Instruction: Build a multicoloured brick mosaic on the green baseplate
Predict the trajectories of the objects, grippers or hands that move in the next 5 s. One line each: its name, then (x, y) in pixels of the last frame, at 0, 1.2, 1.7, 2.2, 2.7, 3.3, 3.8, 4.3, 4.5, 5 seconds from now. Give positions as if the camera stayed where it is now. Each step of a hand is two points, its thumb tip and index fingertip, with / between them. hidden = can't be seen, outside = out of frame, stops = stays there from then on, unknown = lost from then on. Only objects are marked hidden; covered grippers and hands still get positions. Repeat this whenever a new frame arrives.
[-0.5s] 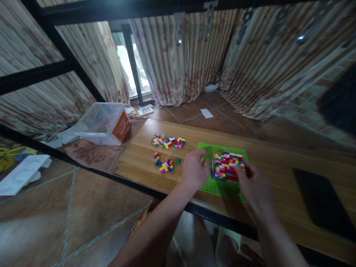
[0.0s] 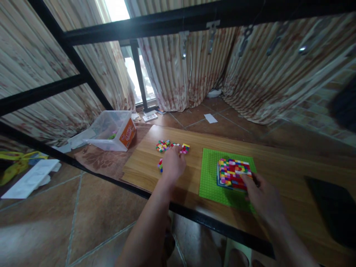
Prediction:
left hand: (181, 154)/(183, 152) (166, 161)/(169, 157) (166, 155)/(166, 158) (168, 157)/(169, 160) (164, 174)/(163, 173) (166, 163)/(167, 163) (171, 163)/(174, 164) (175, 161)/(179, 162) (178, 162)/(180, 165) (187, 158)/(189, 154)

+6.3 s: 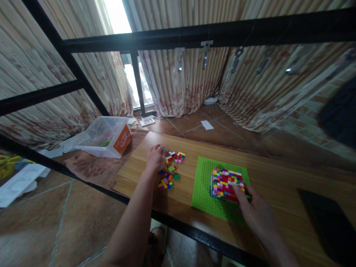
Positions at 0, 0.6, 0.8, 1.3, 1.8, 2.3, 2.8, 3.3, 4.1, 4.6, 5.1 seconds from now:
small dark green brick: hidden hidden hidden hidden hidden hidden hidden hidden (240, 192) (241, 191) (252, 192)
left hand: (163, 153)/(166, 147) (161, 163)/(167, 159) (155, 159)/(161, 153) (145, 165)/(149, 159) (153, 169)/(157, 161) (160, 161)/(158, 161) (158, 163)/(160, 162) (181, 162)/(182, 161) (241, 197)/(238, 193) (243, 197)/(239, 196) (241, 191)/(234, 191)
right hand: (236, 185)/(236, 186) (236, 186)/(234, 188) (235, 186)/(234, 188) (236, 186)/(236, 188) (235, 186)/(235, 191) (235, 186)/(235, 189) (247, 184)/(236, 185) (268, 182)/(259, 180) (244, 195)/(240, 194) (245, 195)/(242, 198) (253, 195)/(252, 188)

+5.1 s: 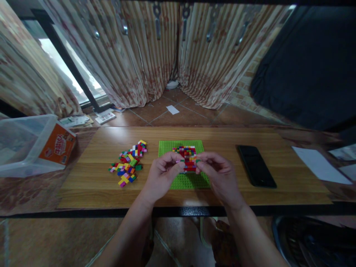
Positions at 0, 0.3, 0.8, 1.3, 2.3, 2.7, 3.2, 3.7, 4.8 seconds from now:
small dark green brick: (197, 161) (200, 158) hidden hidden hidden hidden hidden (182, 161) (197, 155)
small pink brick: (181, 161) (173, 156) (172, 157) (172, 158) (172, 160) (172, 160) (173, 160) (178, 162) (172, 160)
left hand: (187, 164)/(184, 165) (177, 157)/(174, 158) (175, 158)/(174, 159) (174, 159)/(173, 160) (175, 161)/(174, 162) (175, 161)/(174, 162) (176, 162)/(178, 163) (182, 165)/(181, 164) (176, 160)/(177, 160)
right hand: (198, 163)/(197, 158) (203, 159)/(199, 156) (190, 159)/(188, 158) (190, 159)/(188, 158) (191, 160)/(186, 160) (192, 161)/(185, 159) (192, 163)/(185, 159) (183, 165)/(181, 160) (199, 155)/(197, 154)

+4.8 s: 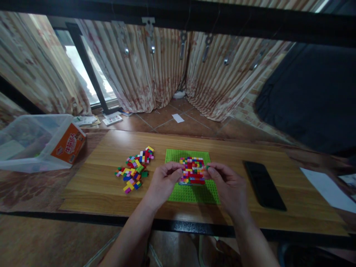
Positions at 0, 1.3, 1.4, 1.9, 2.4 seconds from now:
right hand: (210, 168)/(207, 166) (196, 170)/(194, 169) (196, 170)/(194, 169) (199, 171)/(196, 172) (196, 174)/(194, 171)

